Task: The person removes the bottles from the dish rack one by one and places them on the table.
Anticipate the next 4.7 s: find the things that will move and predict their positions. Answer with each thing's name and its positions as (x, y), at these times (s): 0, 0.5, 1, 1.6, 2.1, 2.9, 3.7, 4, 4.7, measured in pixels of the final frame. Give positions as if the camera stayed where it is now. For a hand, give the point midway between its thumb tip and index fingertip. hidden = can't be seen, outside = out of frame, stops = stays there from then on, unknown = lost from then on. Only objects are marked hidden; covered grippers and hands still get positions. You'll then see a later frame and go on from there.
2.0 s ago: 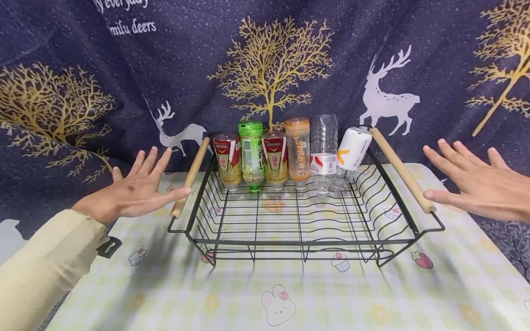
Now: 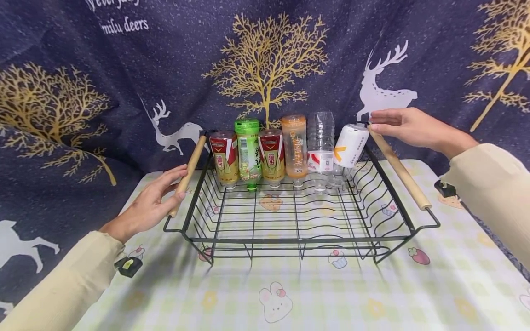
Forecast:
plastic bottle with white and yellow label: (349, 152) (349, 152) (349, 152) (347, 152) (347, 152) (349, 153) (360, 142) (366, 138) (391, 121)
right hand: (370, 119) (359, 121) (356, 124) (355, 129) (356, 133) (357, 128) (369, 112) (378, 107) (411, 87)

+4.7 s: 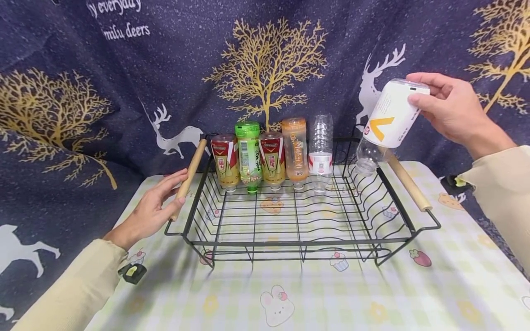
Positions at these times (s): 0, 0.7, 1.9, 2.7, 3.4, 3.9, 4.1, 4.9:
plastic bottle with white and yellow label: (389, 123) (385, 133) (384, 152) (382, 164) (364, 171) (355, 165) (351, 163) (338, 169)
left hand: (184, 188) (184, 188) (184, 188) (184, 180) (208, 175) (236, 179) (250, 179) (275, 191)
right hand: (409, 89) (403, 101) (404, 115) (407, 137) (395, 144) (394, 139) (392, 141) (381, 148)

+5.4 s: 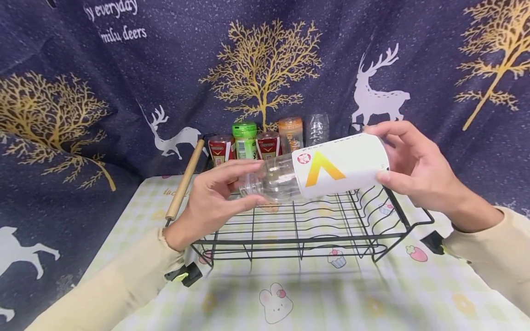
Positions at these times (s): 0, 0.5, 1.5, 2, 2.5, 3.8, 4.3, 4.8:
plastic bottle with white and yellow label: (321, 170) (317, 172) (277, 187) (247, 186) (210, 187) (160, 220) (144, 237) (135, 253)
left hand: (260, 184) (257, 180) (230, 165) (203, 149) (165, 144) (119, 168) (105, 185) (99, 208)
right hand: (369, 154) (370, 167) (382, 180) (397, 176) (401, 175) stops

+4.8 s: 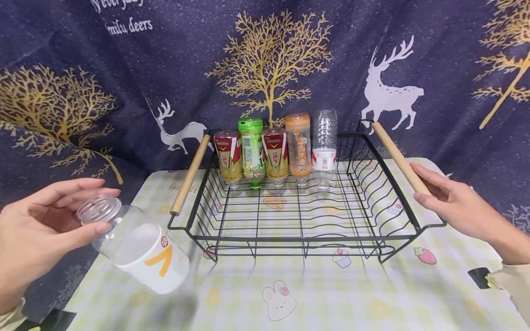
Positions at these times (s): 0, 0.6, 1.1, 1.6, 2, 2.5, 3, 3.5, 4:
plastic bottle with white and yellow label: (138, 248) (134, 255) (133, 270) (133, 276) (136, 275) (136, 274) (137, 274) (136, 269) (136, 269)
left hand: (103, 203) (106, 223) (106, 243) (103, 251) (108, 254) (113, 254) (115, 256) (115, 250) (116, 249)

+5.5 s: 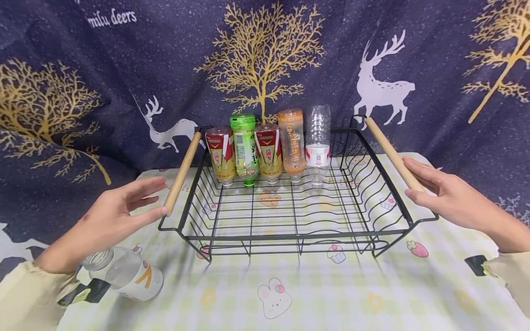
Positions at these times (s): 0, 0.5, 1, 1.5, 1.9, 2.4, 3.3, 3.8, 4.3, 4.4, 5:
left hand: (164, 195) (173, 195) (174, 196) (172, 199) stops
right hand: (405, 174) (404, 174) (400, 165) (382, 137) (368, 115) (356, 104) (337, 94) (332, 96) (324, 101) (323, 101) (320, 106)

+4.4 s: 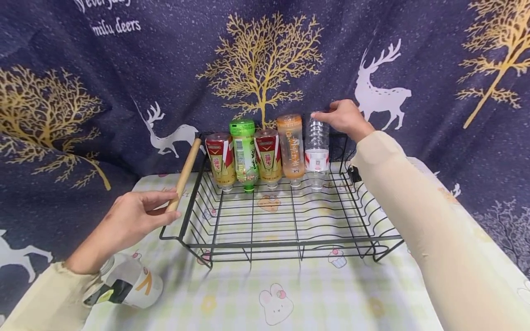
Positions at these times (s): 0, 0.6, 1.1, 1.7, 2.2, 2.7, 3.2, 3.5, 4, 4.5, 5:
clear ribbed water bottle with red and white label: (316, 150) (317, 150) (319, 149) (318, 149) (334, 141) (344, 140) (348, 138) (349, 137) (349, 136) (354, 141) (348, 145)
left hand: (177, 204) (177, 205) (177, 205) (177, 204) (176, 203) (176, 203) (177, 200) (177, 198) (179, 193) (183, 190) (200, 187)
right hand: (322, 107) (319, 112) (321, 111) (319, 109) (340, 97) (353, 93) (361, 91) (364, 91) (371, 92) (385, 98) (383, 103)

